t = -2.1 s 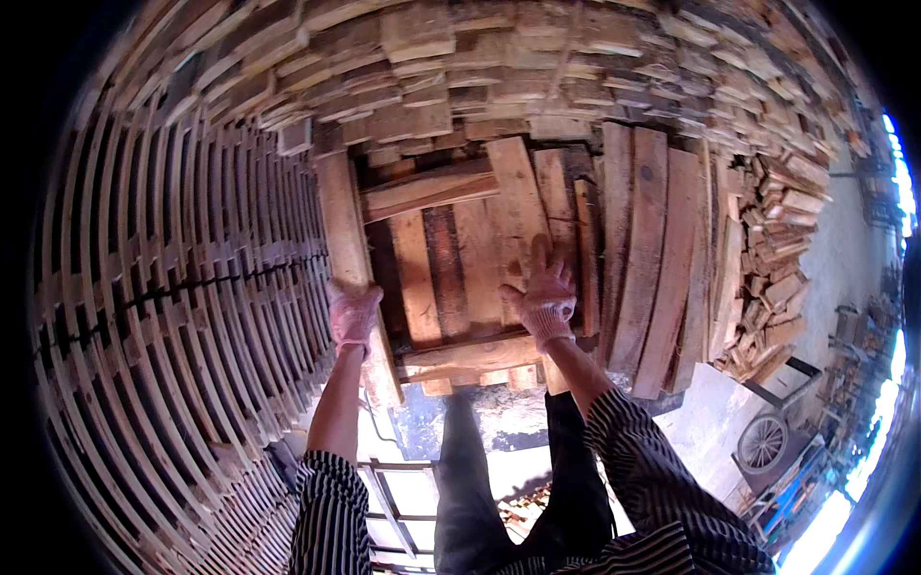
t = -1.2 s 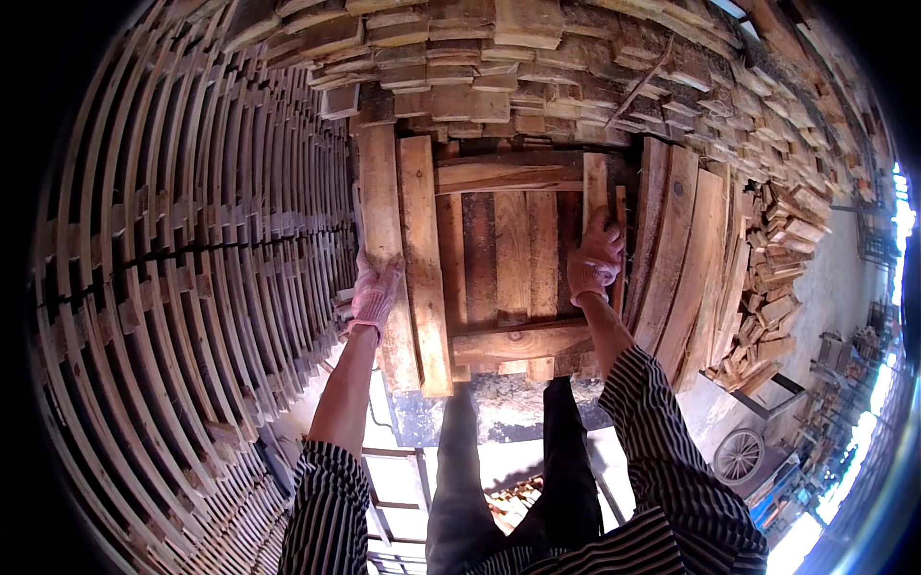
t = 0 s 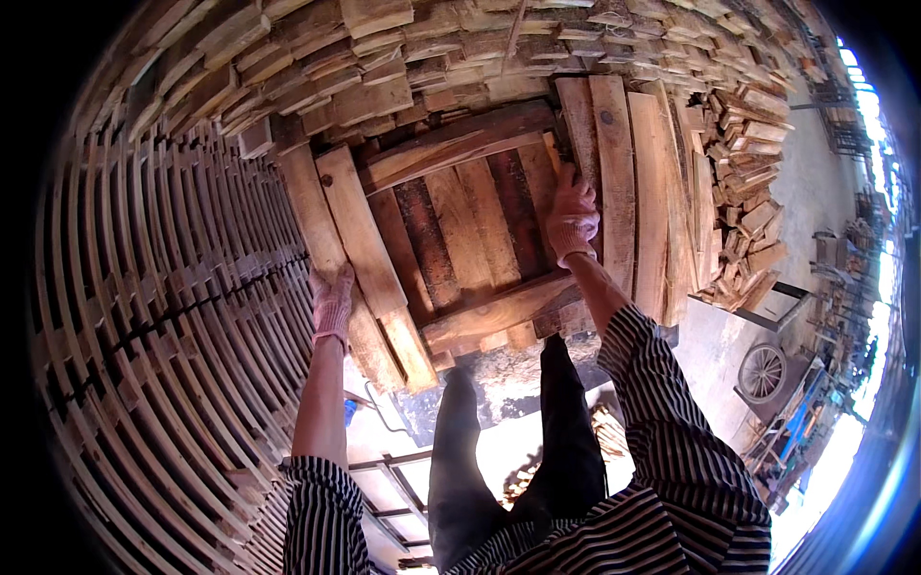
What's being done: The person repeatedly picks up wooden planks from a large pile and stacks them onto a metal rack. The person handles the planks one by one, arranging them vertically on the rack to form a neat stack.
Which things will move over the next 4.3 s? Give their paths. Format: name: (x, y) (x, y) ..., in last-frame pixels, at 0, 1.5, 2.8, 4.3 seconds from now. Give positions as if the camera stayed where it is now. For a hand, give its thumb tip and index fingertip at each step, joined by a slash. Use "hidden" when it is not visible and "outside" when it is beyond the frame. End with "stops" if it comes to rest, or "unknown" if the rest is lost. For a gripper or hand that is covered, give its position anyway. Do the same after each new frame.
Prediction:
short wide tan plank: hidden hidden (550, 213) (429, 222)
left hand: (346, 266)/(320, 263) (328, 245)/(317, 227) (333, 241)/(306, 229) (339, 247)/(313, 232)
right hand: (554, 205)/(569, 170) (407, 275)/(416, 240) (559, 225)/(564, 199) (447, 217)/(452, 200)

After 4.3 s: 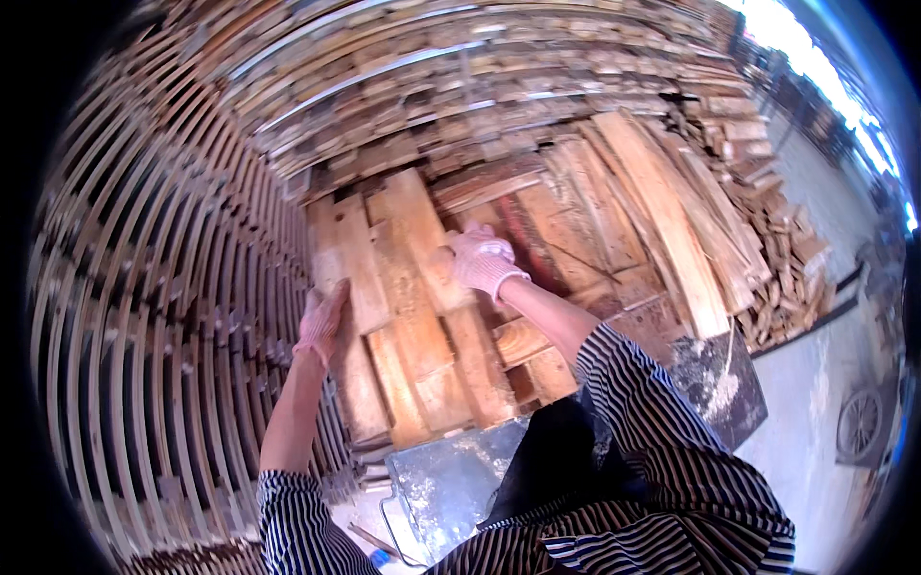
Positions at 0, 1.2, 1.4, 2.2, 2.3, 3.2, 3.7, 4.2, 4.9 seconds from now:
long pale plank: hidden (668, 214) (655, 211) (495, 277) (512, 266) (509, 280) (476, 306) (479, 271) (466, 314)
left hand: (349, 284)/(332, 284) (340, 283)/(331, 287) (343, 283)/(331, 287) (344, 286)/(332, 289) (342, 290)/(331, 289) (288, 295)/(323, 290) (343, 283)/(370, 284) (341, 266)/(364, 265) (310, 376)/(332, 362)
right hand: (452, 252)/(460, 242) (665, 272)/(677, 230) (656, 259)/(671, 213) (482, 262)/(502, 230) (491, 250)/(504, 223) (525, 236)/(534, 221) (483, 254)/(501, 242) (482, 232)/(497, 219) (474, 239)/(483, 247)

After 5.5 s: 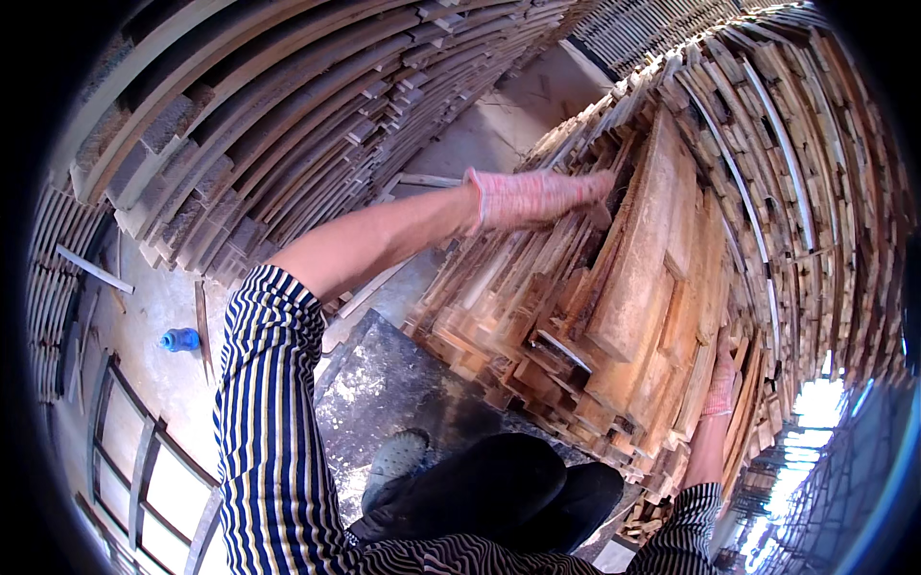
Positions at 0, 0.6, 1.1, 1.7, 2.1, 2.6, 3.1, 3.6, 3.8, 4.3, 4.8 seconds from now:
long pale plank: (701, 359) (725, 364) (725, 367) stops
short plank with dark end: hidden hidden hidden (720, 403) (680, 350) (732, 375) (729, 377) (729, 377) (726, 375) (742, 367) (715, 317)
long orange plank with dark end: hidden hidden hidden hidden hidden hidden (766, 421) (712, 390) (689, 415) stops
left hand: (617, 184)/(604, 217) (647, 228)/(622, 242) (624, 203)/(596, 198) (627, 178)/(593, 177) (618, 174)/(584, 167) (604, 156)/(570, 145) (624, 174)/(585, 153) (630, 179)/(591, 172) (623, 173)/(586, 164) (620, 173)/(585, 167) (634, 162)/(602, 169)
right hand: (727, 329)/(704, 320) (706, 333)/(696, 322) (708, 330)/(703, 323) (751, 363)/(754, 353) (709, 306)/(720, 308) (743, 370)/(747, 361) (742, 394)/(743, 391) (703, 324)/(694, 325) (715, 371)/(730, 370) (739, 371)/(742, 364) (712, 322)/(701, 316)

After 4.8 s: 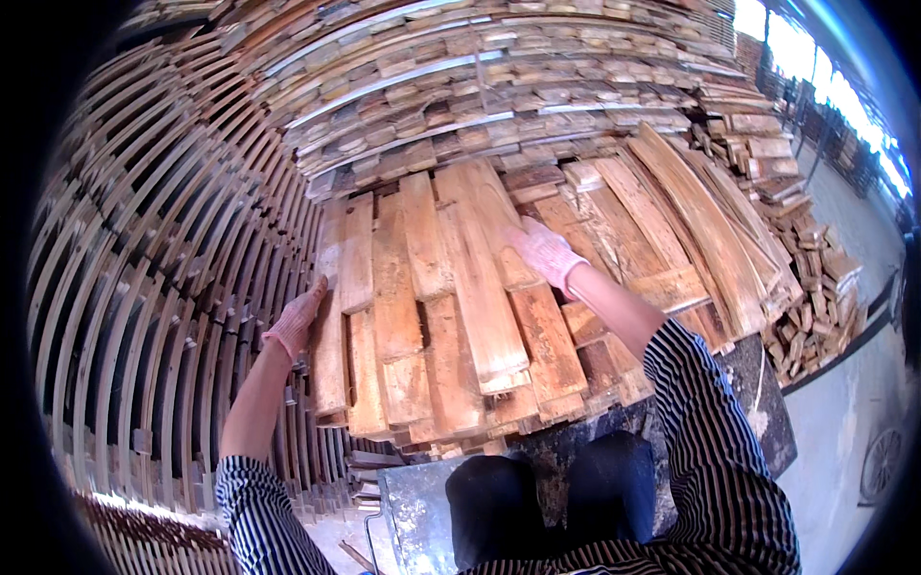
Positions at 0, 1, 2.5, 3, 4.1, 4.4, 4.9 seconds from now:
short light plank: hidden hidden (620, 214) (564, 257) (561, 266) stops
orange plank with red-brown bark: hidden hidden (689, 233) (689, 233) (628, 245) (587, 265) (578, 266)
left hand: (325, 278)/(338, 291) (316, 279)/(327, 290) (319, 279)/(322, 288) (316, 280)/(321, 285) (315, 281)/(323, 292) (314, 283)/(323, 293) (342, 259)/(323, 242)
right hand: (507, 231)/(520, 228) (505, 239)/(520, 223) (610, 232)/(617, 199) (548, 248)/(550, 224) (604, 235)/(614, 196) (560, 224)/(564, 204) (685, 200)/(686, 187)

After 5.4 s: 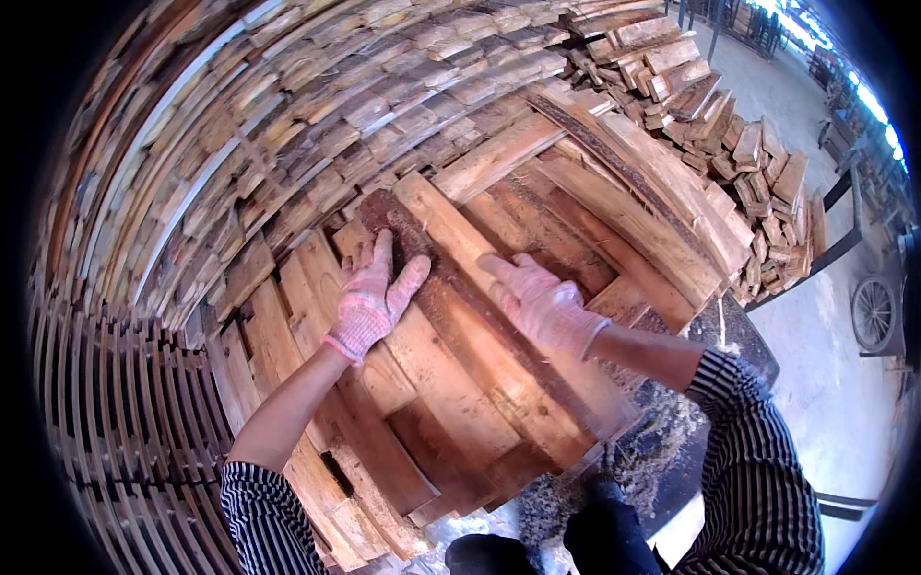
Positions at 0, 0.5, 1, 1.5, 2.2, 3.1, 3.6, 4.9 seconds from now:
orange plank with red-brown bark: (468, 328) (444, 301) stops
long smooth tan plank: (511, 299) (489, 309) (489, 309) (489, 309) (489, 309) (489, 309) hidden hidden
long brown bark-edged plank: (626, 184) (626, 184) (626, 184) (619, 176) (562, 409) stops
short golden plank: (619, 218) (605, 214) (622, 232) (622, 232) (609, 215) (477, 215) (479, 223) (479, 223)
short reddish plank: hidden hidden hidden hidden hidden (634, 231) (670, 252) (652, 194)
wide brown plank: hidden (673, 142) (675, 165) (676, 185) stops
left hand: (420, 267)/(379, 233) (432, 287)/(383, 243) (429, 294)/(385, 248) (433, 291)/(389, 247) (427, 293)/(387, 250) (428, 294)/(389, 254) (417, 293)/(384, 257) (730, 185)/(700, 197)
right hand: (493, 291)/(488, 260) (589, 222)/(600, 178) (661, 168)/(665, 133) (631, 193)/(621, 140) (591, 219)/(610, 191) (484, 225)/(492, 202) (646, 275)/(687, 257) (839, 190)/(820, 202)

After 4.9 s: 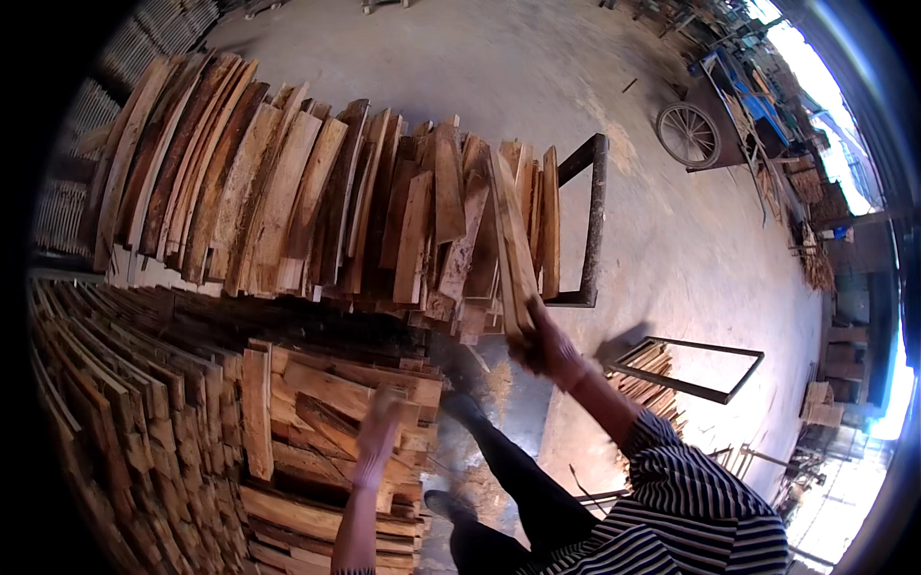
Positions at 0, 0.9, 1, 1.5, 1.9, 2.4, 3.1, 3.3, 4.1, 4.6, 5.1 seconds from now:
short reddish plank: (338, 430) (338, 430) (338, 430) (350, 431) (340, 501) (353, 503) (353, 503) (353, 503) hidden hidden hidden
long greyish plank: (511, 244) (350, 541) (341, 554) (334, 553) (335, 551) (308, 483) (315, 477) stops
long brown plank with knot: hidden (328, 519) (318, 505) (284, 492) (284, 492) (284, 492) (284, 492) (284, 492) hidden hidden hidden
wide brown plank: (360, 374) (360, 374) (360, 374) (360, 374) (360, 374) (360, 374) (360, 374) (342, 381) (336, 413) (320, 392) (320, 392)
narrow rough plank: hidden hidden hidden hidden hidden hidden hidden hidden (424, 213) (444, 188) (431, 191)
left hand: (391, 405)/(379, 389) (330, 534)/(339, 518) (316, 549)/(322, 531) (310, 545)/(314, 533) (310, 544)/(317, 529) (328, 494)/(278, 491) (333, 497)/(274, 495) (333, 497)/(274, 494) (328, 494)/(302, 495) (355, 415)/(314, 400) (431, 286)/(391, 257)
right hand: (536, 303)/(509, 323) (368, 534)/(344, 493) (347, 512)/(328, 482) (357, 454)/(343, 422) (354, 522)/(339, 497) (329, 493)/(312, 465) (328, 435)/(307, 412) (355, 411)/(336, 379) (347, 408)/(359, 368) (437, 221)/(462, 192) (490, 276)/(503, 250)

